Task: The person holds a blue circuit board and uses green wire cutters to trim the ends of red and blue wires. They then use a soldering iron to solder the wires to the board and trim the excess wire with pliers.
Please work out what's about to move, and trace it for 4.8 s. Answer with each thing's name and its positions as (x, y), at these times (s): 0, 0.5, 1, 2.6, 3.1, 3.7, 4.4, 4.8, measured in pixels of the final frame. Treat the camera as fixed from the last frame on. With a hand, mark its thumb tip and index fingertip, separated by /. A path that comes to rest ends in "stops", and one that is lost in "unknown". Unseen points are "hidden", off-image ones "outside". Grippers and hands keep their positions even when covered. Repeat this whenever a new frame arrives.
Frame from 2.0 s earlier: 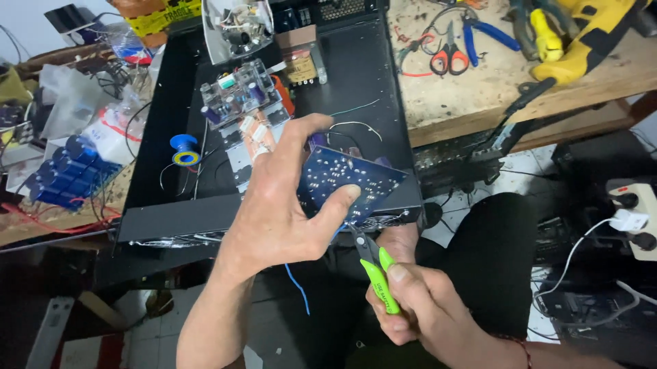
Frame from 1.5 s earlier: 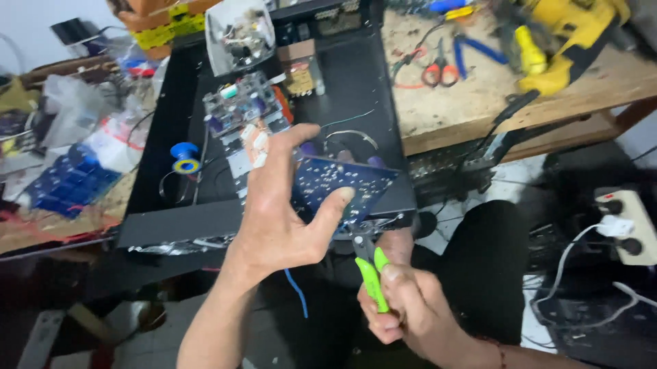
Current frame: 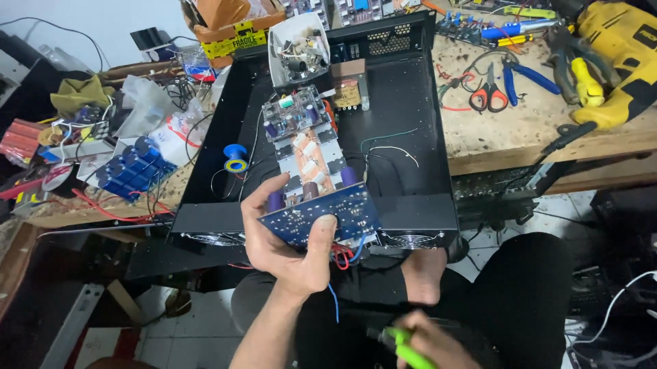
blue circuit board: (320, 216) (304, 228) (294, 254) (329, 302) (325, 290) (315, 283) (304, 276) (292, 258)
green wire cutters: (406, 348) (426, 335) (464, 311) (405, 289) (399, 279) (400, 266) (398, 268) (394, 256)
left hand: (328, 222)/(283, 182) (307, 232)/(263, 207) (294, 257)/(252, 245) (299, 301)/(306, 268) (297, 307)/(291, 292) (315, 271)/(318, 273) (304, 275)/(268, 270) (289, 262)/(252, 258)

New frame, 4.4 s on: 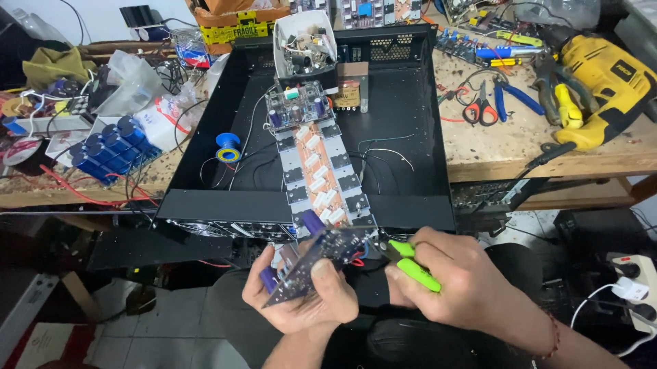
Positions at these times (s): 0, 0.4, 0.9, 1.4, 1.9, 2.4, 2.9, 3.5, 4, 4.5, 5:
blue circuit board: (316, 261) (307, 242) (309, 252) (321, 288) (317, 278) (311, 256) (304, 240) (301, 222) (301, 217) (301, 218) (300, 228)
green wire cutters: (408, 259) (406, 247) (400, 252) (402, 270) (399, 266) (406, 237) (425, 221) (400, 230) (400, 231) (399, 236) (396, 245)
left hand: (318, 259)/(277, 254) (307, 244)/(263, 240) (313, 248)/(263, 252) (326, 278)/(286, 291) (315, 269)/(287, 273) (314, 252)/(271, 257) (305, 235)/(271, 238) (297, 224)/(278, 224) (295, 218)/(275, 217) (296, 221)/(274, 219) (298, 230)/(277, 229)
right hand: (395, 269)/(420, 267) (391, 250)/(421, 246) (383, 263)/(408, 258) (379, 281)/(409, 274) (370, 290)/(418, 282) (415, 234)/(439, 252) (400, 229)/(423, 227) (387, 235)/(415, 231) (379, 245)/(419, 236) (381, 243)/(419, 242) (382, 243)/(415, 253)

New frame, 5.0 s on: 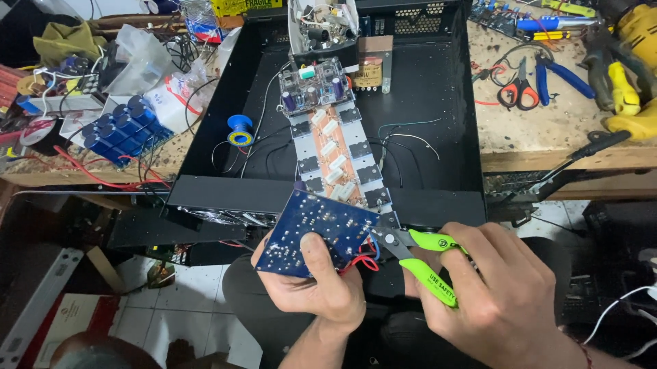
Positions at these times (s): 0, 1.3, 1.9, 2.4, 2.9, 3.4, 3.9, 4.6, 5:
blue circuit board: (314, 234) (324, 217) (335, 213) (333, 216) (333, 211) (337, 213) (335, 207) (334, 212) (341, 212)
green wire cutters: (424, 257) (439, 225) (444, 231) (440, 232) (441, 228) (441, 225) (436, 217) (440, 221) (443, 220)
left hand: (311, 237)/(288, 233) (323, 221)/(296, 213) (336, 217)/(305, 207) (337, 220)/(302, 209) (334, 215)/(306, 213) (337, 214)/(309, 213) (337, 210)/(307, 209) (335, 214)/(308, 213) (345, 215)/(310, 214)
right hand: (408, 254)/(446, 267) (451, 236)/(474, 206) (464, 252)/(494, 210) (456, 237)/(492, 218) (432, 265)/(490, 227) (469, 193)/(477, 177) (433, 253)/(503, 212) (460, 169)/(441, 157) (482, 177)/(479, 179)

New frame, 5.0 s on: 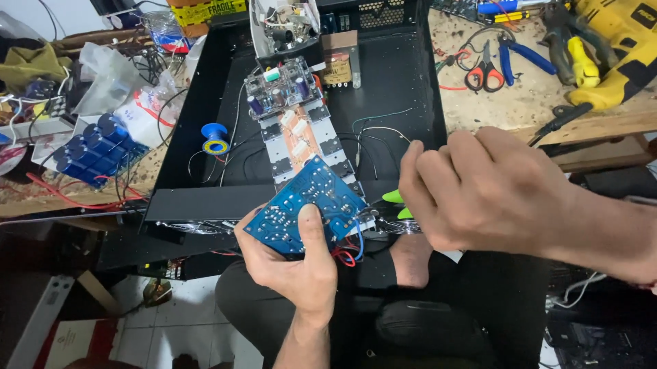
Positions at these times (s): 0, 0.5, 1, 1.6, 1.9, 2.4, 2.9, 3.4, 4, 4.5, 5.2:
blue circuit board: (306, 208) (298, 215) (283, 231) (281, 224) (282, 228) (288, 231) (272, 233) (273, 236) (277, 236) (276, 232) (270, 233)
green wire cutters: (401, 205) (396, 213) (413, 224) (392, 213) (391, 215) (400, 221) (441, 269) (443, 271) (402, 258) (382, 250) (437, 230)
left hand: (308, 210)/(277, 213) (295, 215)/(269, 219) (274, 235)/(260, 234) (276, 225)/(255, 231) (279, 229)/(254, 237) (276, 235)/(261, 240) (264, 238)/(246, 237) (263, 241)/(246, 240) (271, 240)/(249, 247) (272, 234)/(249, 244) (262, 237)/(245, 247)
right hand: (431, 160)/(432, 162) (400, 228)/(413, 154) (409, 213)/(417, 171) (413, 206)/(405, 158) (415, 204)/(409, 156) (422, 209)/(428, 154) (427, 287)/(420, 252) (420, 277)/(397, 273) (396, 270)/(383, 279) (378, 260)/(383, 267) (430, 246)/(427, 251)

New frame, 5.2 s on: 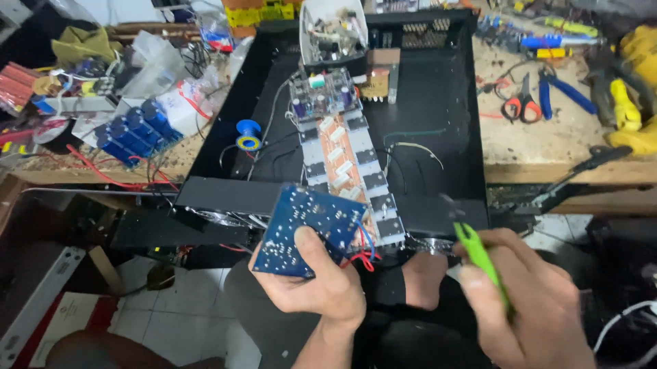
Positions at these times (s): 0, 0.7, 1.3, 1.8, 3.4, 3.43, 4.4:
blue circuit board: (309, 232) (309, 235) (310, 244) (319, 259) (381, 355) (384, 356) (343, 330)
green wire cutters: (475, 251) (415, 261) (409, 269) (424, 277) (438, 315) (437, 316) (437, 309)
left hand: (304, 234)/(282, 242) (302, 238)/(286, 241) (305, 246)/(287, 243) (320, 260)/(289, 255) (316, 316)/(366, 331) (314, 306)/(360, 339) (313, 298)/(346, 294)
right hand: (468, 266)/(461, 271) (421, 273)/(383, 274) (413, 281)/(383, 290) (420, 286)/(401, 297) (434, 325)/(425, 321) (433, 327)/(425, 323) (439, 325)/(436, 328)

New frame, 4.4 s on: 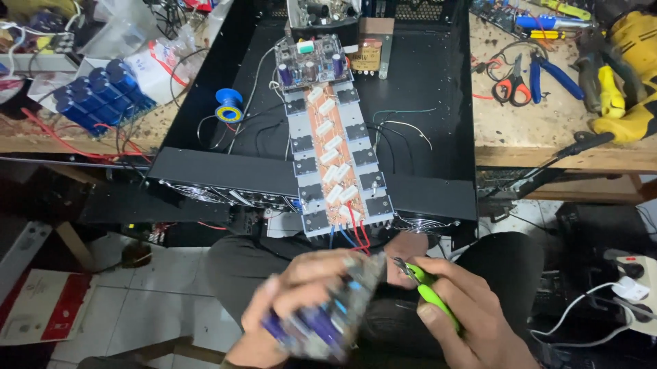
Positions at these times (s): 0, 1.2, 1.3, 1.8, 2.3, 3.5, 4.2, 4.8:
blue circuit board: (331, 309) (294, 250) (294, 251) (294, 249) (293, 243) (289, 172) (313, 147) (249, 212)
green wire cutters: (426, 287) (392, 264) (393, 264) (391, 264) (390, 261) (479, 110) (498, 116) (498, 116)
left hand: (299, 275)/(334, 271) (314, 250)/(271, 244) (314, 249)/(272, 244) (315, 246)/(270, 245) (315, 242)/(272, 242) (290, 185)/(270, 162) (308, 158)/(278, 126) (262, 189)/(260, 172)
right hand: (428, 302)/(423, 305) (376, 279)/(392, 263) (376, 281)/(392, 262) (375, 277)/(394, 265) (373, 278)/(395, 267) (470, 110)/(492, 114) (482, 101)/(501, 102) (588, 56)/(585, 62)

